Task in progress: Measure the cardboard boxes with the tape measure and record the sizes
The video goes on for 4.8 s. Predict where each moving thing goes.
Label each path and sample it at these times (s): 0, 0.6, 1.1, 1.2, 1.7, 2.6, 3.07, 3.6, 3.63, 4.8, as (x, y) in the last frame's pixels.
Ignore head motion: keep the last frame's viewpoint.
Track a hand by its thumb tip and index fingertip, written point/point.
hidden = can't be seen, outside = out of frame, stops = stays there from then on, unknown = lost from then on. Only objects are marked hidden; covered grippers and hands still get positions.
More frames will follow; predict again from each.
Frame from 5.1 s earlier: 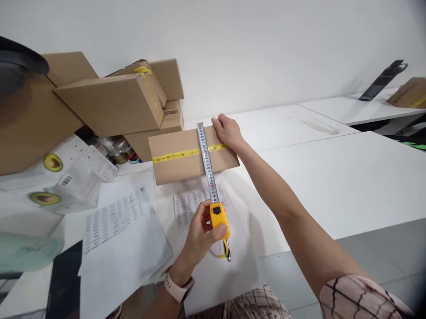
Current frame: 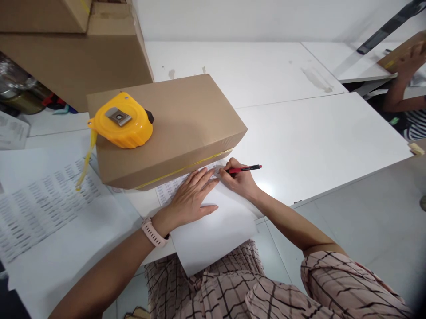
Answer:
yellow tape measure: (124, 121) (124, 121) (124, 121) (124, 121) (124, 121) (124, 121) (124, 121) (124, 121) (124, 121) (207, 241)
red and black pen: (242, 169) (244, 167) (244, 167) (245, 166) (244, 166) (245, 165) (249, 164) (241, 181) (241, 180) (232, 182)
right hand: (220, 170)/(227, 174) (221, 170)/(228, 174) (221, 170)/(229, 173) (221, 169)/(229, 173) (221, 170)/(229, 173) (222, 168)/(230, 172) (225, 166)/(233, 171) (243, 170)/(231, 163) (243, 170)/(230, 163) (244, 234)/(220, 217)

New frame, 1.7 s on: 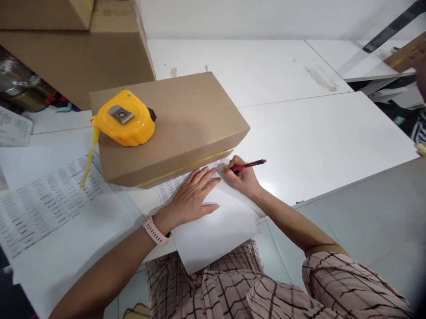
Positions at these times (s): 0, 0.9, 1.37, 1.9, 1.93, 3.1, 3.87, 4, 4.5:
yellow tape measure: (126, 120) (126, 120) (126, 120) (126, 120) (126, 120) (208, 239) outside outside (45, 131)
red and black pen: (246, 165) (247, 164) (251, 164) (242, 180) (242, 179) (234, 182) stops
right hand: (223, 169)/(231, 172) (224, 167)/(232, 171) (227, 165)/(235, 170) (245, 169)/(232, 163) (245, 169)/(232, 162) (245, 233)/(222, 216) (276, 80)/(277, 106) (251, 73)/(255, 91) (210, 89)/(215, 104)

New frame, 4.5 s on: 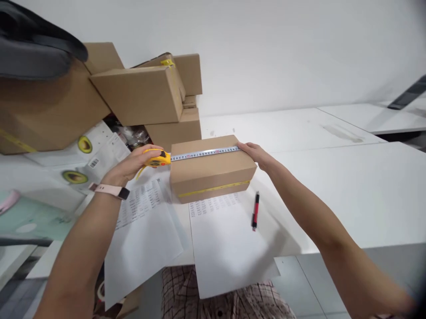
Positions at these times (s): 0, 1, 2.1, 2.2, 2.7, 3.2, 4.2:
yellow tape measure: (157, 159) (199, 261) (204, 226) (178, 217) (171, 186) (225, 208) (250, 236)
cardboard box with yellow tape stripe: (212, 168) (212, 168) (212, 168) (212, 168) (216, 171) (209, 154) (209, 154)
left hand: (162, 151)/(163, 150) (205, 255)/(214, 229) (210, 221)/(201, 205) (185, 213)/(174, 198) (168, 176)/(168, 173) (232, 200)/(226, 196) (261, 231)/(254, 226)
right hand: (235, 142)/(238, 150) (228, 132)/(231, 143) (237, 109)/(229, 123) (250, 120)/(241, 132) (250, 137)/(249, 147) (225, 122)/(220, 126) (227, 125)/(217, 127)

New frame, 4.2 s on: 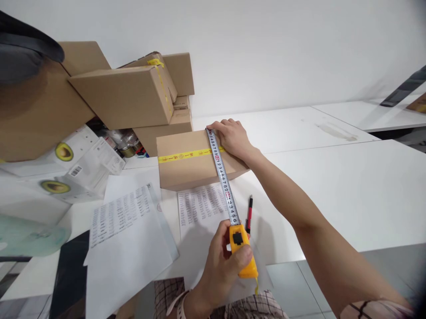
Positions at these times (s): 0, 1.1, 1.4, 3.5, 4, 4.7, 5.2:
yellow tape measure: (242, 249) (217, 263) (218, 262) (243, 157) stops
cardboard box with yellow tape stripe: (200, 159) (196, 173) (192, 176) (199, 171) (214, 167) (255, 160) (255, 160)
red and black pen: (250, 214) (250, 214) (250, 214) (261, 214) (266, 188) (356, 204) (266, 207)
left hand: (252, 246)/(245, 238) (224, 274)/(217, 245) (224, 277)/(219, 244) (163, 164)/(168, 165) (174, 160)/(182, 164) unknown
right hand: (217, 129)/(208, 130) (212, 186)/(215, 171) (240, 155)/(223, 145) (262, 213)/(258, 212) (258, 180)/(251, 180) (360, 188)/(343, 194) (245, 200)/(248, 211)

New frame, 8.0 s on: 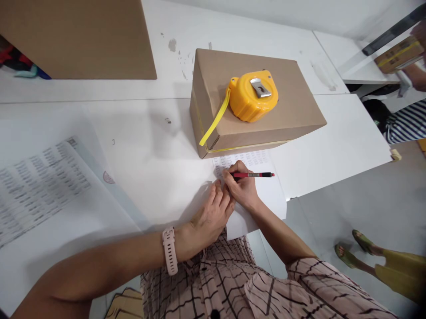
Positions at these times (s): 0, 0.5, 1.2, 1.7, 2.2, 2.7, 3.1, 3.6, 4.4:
yellow tape measure: (254, 96) (254, 96) (254, 96) (254, 96) (254, 96) (254, 96) (254, 96) (254, 96) (268, 94)
red and black pen: (249, 175) (250, 174) (250, 174) (250, 174) (251, 173) (251, 173) (267, 183) (260, 188) (260, 188)
left hand: (227, 217)/(233, 192) (227, 218)/(233, 192) (227, 218)/(233, 193) (227, 218)/(233, 193) (227, 219)/(234, 192) (227, 219)/(234, 192) (224, 220)/(234, 193) (223, 226)/(233, 197) (280, 124)/(266, 84)
right hand: (223, 171)/(231, 178) (224, 170)/(231, 177) (225, 170)/(232, 177) (225, 171)/(232, 177) (226, 170)/(233, 177) (226, 171)/(234, 177) (246, 168)/(246, 170) (267, 175)/(257, 158) (270, 172)/(261, 163)

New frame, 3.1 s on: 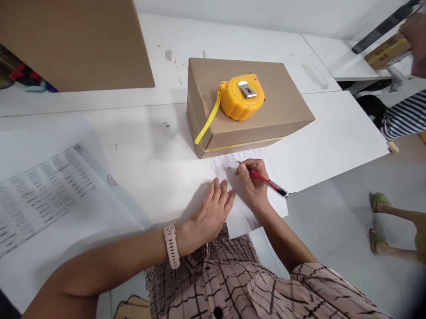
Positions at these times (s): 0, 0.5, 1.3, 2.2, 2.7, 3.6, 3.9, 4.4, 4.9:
yellow tape measure: (242, 97) (242, 97) (254, 93) (144, 66) (165, 84) (282, 188) (289, 195) (294, 225) (199, 148)
left hand: (224, 217)/(233, 190) (224, 223)/(232, 194) (267, 120)/(252, 85) (167, 24)/(152, 44) (179, 58)/(169, 71) (384, 219)/(311, 187) (385, 215)/(310, 188) (338, 243)/(281, 192) (227, 140)/(201, 120)
right hand: (242, 165)/(243, 167) (264, 172)/(254, 156) (266, 169)/(257, 160) (328, 49)/(328, 75) unknown

